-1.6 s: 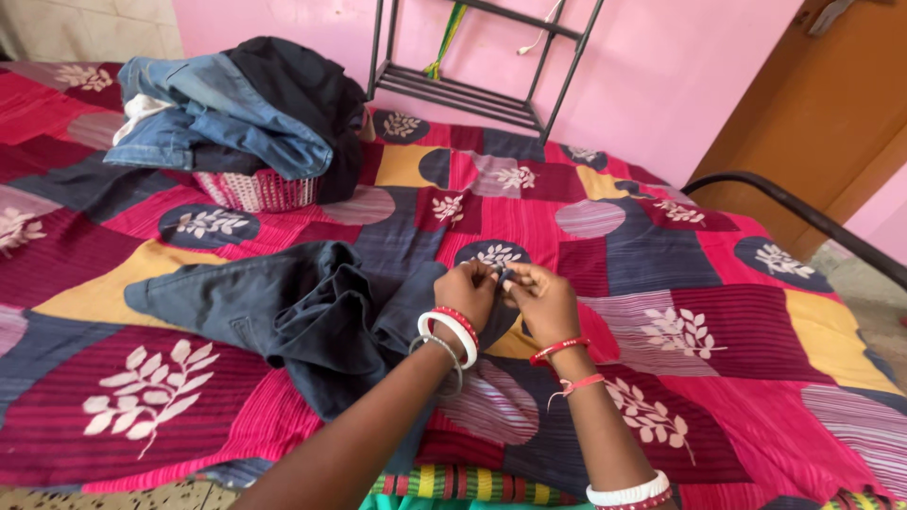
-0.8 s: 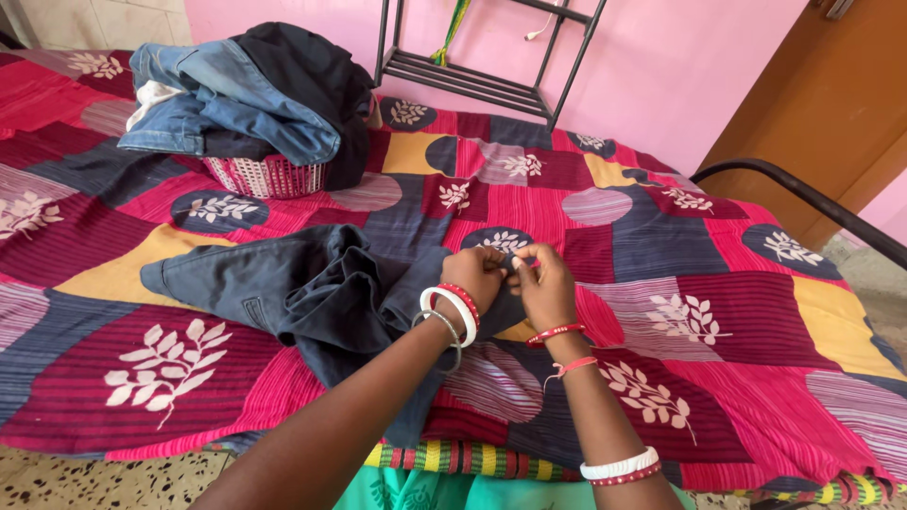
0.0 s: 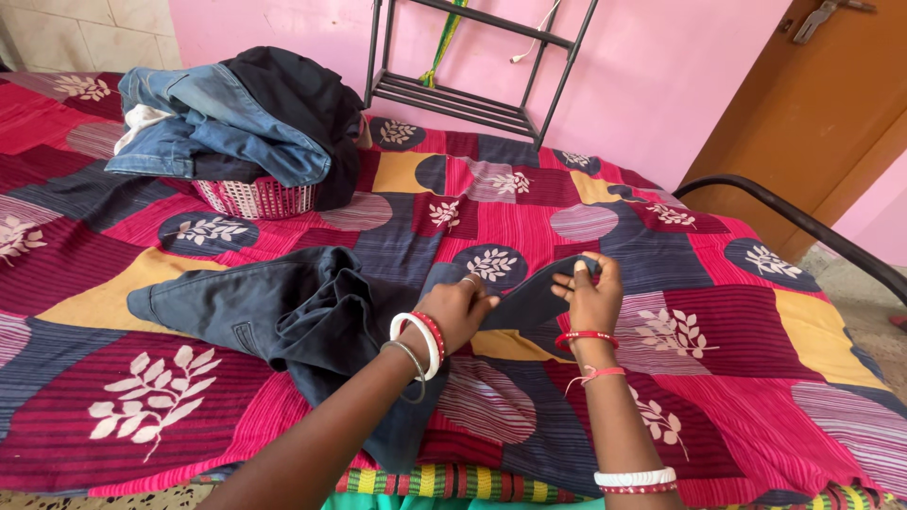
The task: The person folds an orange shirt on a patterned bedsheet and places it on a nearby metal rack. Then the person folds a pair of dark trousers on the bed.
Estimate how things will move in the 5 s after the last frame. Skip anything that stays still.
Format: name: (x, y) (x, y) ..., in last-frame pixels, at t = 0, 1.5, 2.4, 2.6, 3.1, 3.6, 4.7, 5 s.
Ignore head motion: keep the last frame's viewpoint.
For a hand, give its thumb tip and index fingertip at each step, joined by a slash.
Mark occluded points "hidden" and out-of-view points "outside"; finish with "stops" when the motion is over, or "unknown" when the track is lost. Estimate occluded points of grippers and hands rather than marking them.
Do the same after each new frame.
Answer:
dark blue trousers: (329, 323) (332, 320) (336, 321) (341, 322) (344, 324) (357, 314) (373, 321) (370, 320)
left hand: (498, 298)/(483, 299) (485, 294)/(474, 294) (467, 304)/(467, 296) (477, 299)/(482, 272) (490, 298)/(492, 268) (457, 273)/(450, 263) (523, 304)/(502, 313) (492, 322)/(490, 313)
right hand: (578, 262)/(584, 254) (561, 265)/(569, 262) (573, 268)/(585, 261) (514, 279)/(522, 255) (491, 296)/(494, 276) (541, 277)/(557, 264) (570, 280)/(569, 274) (580, 284)/(582, 275)

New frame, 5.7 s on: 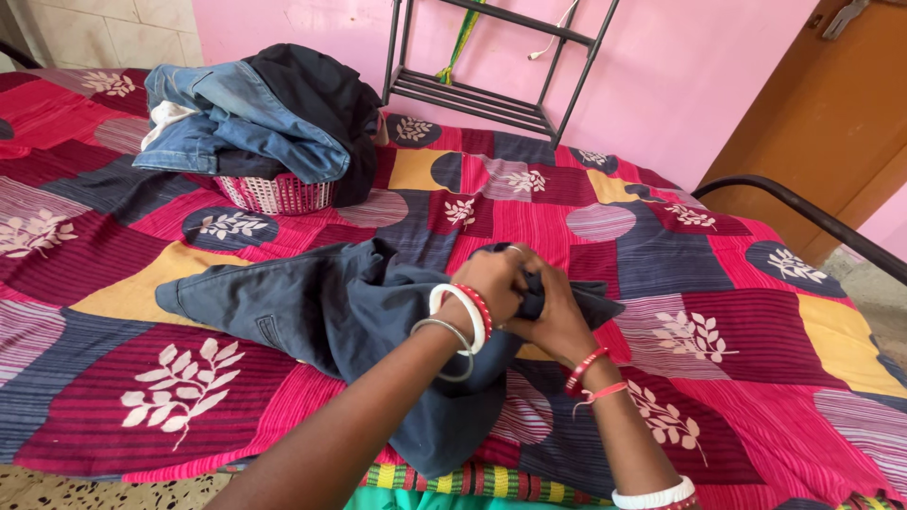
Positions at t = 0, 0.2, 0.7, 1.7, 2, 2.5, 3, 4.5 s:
dark blue trousers: (400, 312) (398, 310) (450, 329) (454, 337) (460, 347) (405, 312) (486, 293) (491, 206)
left hand: (514, 288)/(525, 272) (518, 291)/(520, 273) (473, 293)/(460, 273) (462, 292)/(471, 275) (487, 286)/(488, 274) (502, 311)/(520, 300) (457, 269)/(473, 239) (419, 193)/(436, 151)
right hand: (504, 323)/(517, 264) (523, 301)/(541, 261) (570, 282)/(594, 253) (590, 278)/(619, 257) (560, 288)/(571, 256) (488, 328)/(502, 280) (589, 274)/(592, 256) (619, 242)/(619, 211)

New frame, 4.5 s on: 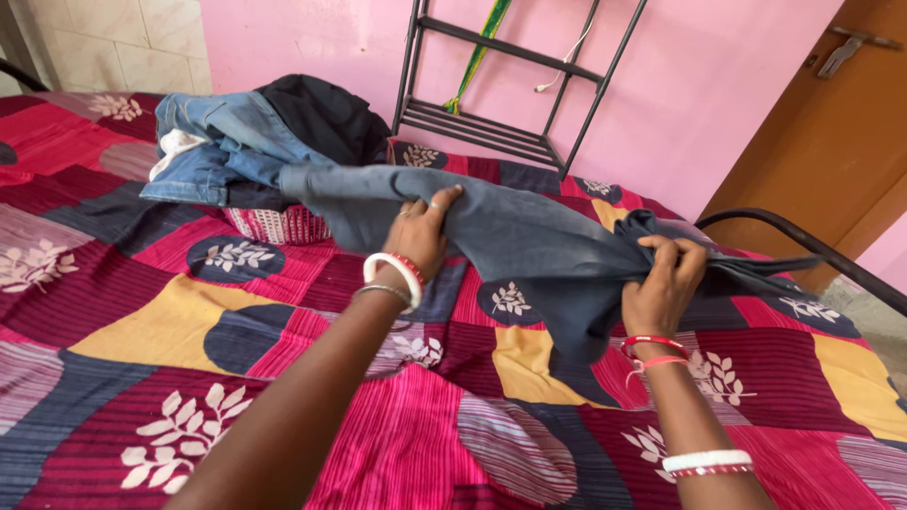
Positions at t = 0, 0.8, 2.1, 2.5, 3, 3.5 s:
dark blue trousers: (510, 244) (502, 329) (512, 319) (511, 339) (508, 339) (503, 336)
left hand: (437, 229)/(455, 188) (505, 373)/(500, 348) (559, 377)/(556, 343) (547, 427)/(539, 389) (448, 394)/(453, 362) (418, 350)/(422, 340)
right hand: (641, 281)/(642, 250) (606, 358)/(610, 340) (668, 333)/(685, 290) (608, 373)/(616, 327) (509, 397)/(485, 374) (484, 407)/(481, 358)

